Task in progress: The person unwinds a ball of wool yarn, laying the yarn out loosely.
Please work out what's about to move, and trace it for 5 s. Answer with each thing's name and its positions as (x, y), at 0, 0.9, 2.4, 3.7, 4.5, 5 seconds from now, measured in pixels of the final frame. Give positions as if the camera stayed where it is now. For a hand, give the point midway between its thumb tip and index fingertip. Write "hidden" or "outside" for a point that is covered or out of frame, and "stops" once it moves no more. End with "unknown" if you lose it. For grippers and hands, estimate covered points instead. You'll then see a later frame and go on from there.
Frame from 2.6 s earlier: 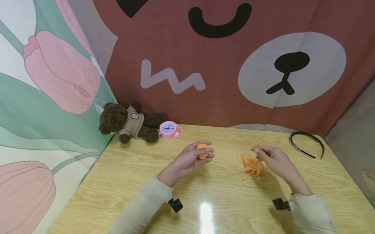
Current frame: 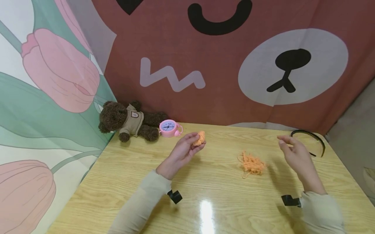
orange yarn ball: (200, 138) (203, 140) (200, 147) (182, 135) (172, 132) (210, 149)
left hand: (201, 135) (205, 134) (206, 143) (185, 128) (175, 125) (219, 145)
right hand: (280, 138) (236, 148) (290, 131) (312, 135) (320, 148) (245, 146)

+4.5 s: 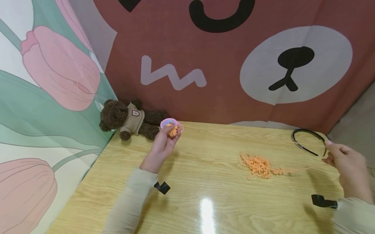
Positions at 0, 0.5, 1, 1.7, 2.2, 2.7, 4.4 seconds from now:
orange yarn ball: (172, 131) (211, 148) (208, 150) (207, 141) hidden hidden (191, 133)
left hand: (175, 124) (220, 144) (216, 147) (209, 138) (230, 144) (249, 155) (198, 125)
right hand: (323, 147) (246, 145) (238, 152) (261, 148) (247, 144) (244, 149) (298, 138)

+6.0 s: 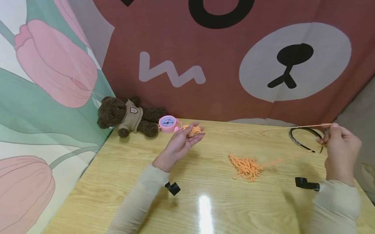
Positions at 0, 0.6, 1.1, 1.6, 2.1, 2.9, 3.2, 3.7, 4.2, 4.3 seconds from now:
orange yarn ball: (194, 131) (217, 138) (203, 135) (199, 134) (217, 139) (201, 135) (194, 129) (211, 137) (205, 135) (203, 135)
left hand: (198, 124) (224, 132) (209, 128) (204, 128) (222, 133) (207, 128) (198, 124) (216, 132) (211, 132) (208, 131)
right hand: (319, 127) (232, 133) (260, 127) (281, 129) (234, 137) (281, 128) (296, 129) (247, 136) (228, 151) (232, 148)

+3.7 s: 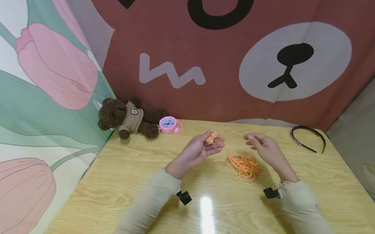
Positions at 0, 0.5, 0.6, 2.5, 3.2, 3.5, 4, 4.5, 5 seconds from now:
orange yarn ball: (212, 138) (205, 136) (204, 136) hidden (197, 143) (196, 144) (212, 145) (197, 131) (201, 136)
left hand: (217, 132) (211, 133) (209, 132) unknown
right hand: (248, 136) (228, 152) (232, 149) (263, 126) (322, 119) (289, 136) (229, 143) (264, 129) (284, 124)

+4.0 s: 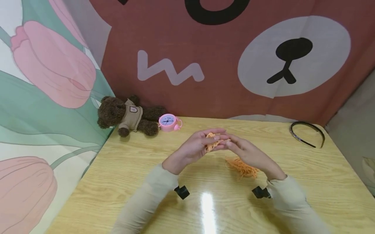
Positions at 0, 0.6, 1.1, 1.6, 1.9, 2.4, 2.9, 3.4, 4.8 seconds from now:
orange yarn ball: (212, 141) (196, 128) (201, 133) (194, 129) (210, 136) (216, 141) (206, 129) (194, 128) (199, 128)
left hand: (222, 133) (198, 118) (204, 126) (198, 124) (215, 130) (221, 135) (208, 127) (195, 123) (200, 122)
right hand: (228, 139) (263, 124) (282, 120) (292, 122) (244, 126) (227, 145) (254, 123) (297, 114) (257, 127)

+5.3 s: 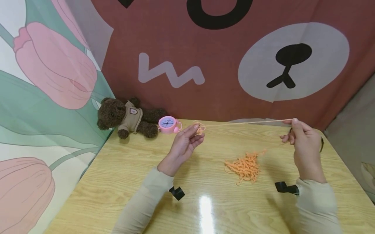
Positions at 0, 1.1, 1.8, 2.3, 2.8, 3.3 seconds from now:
orange yarn ball: (200, 129) (218, 132) (201, 124) (190, 125) (180, 126) (172, 123)
left hand: (200, 125) (218, 129) (200, 124) (188, 123) (180, 123) (169, 121)
right hand: (290, 120) (228, 138) (283, 120) (307, 123) (335, 124) (361, 129)

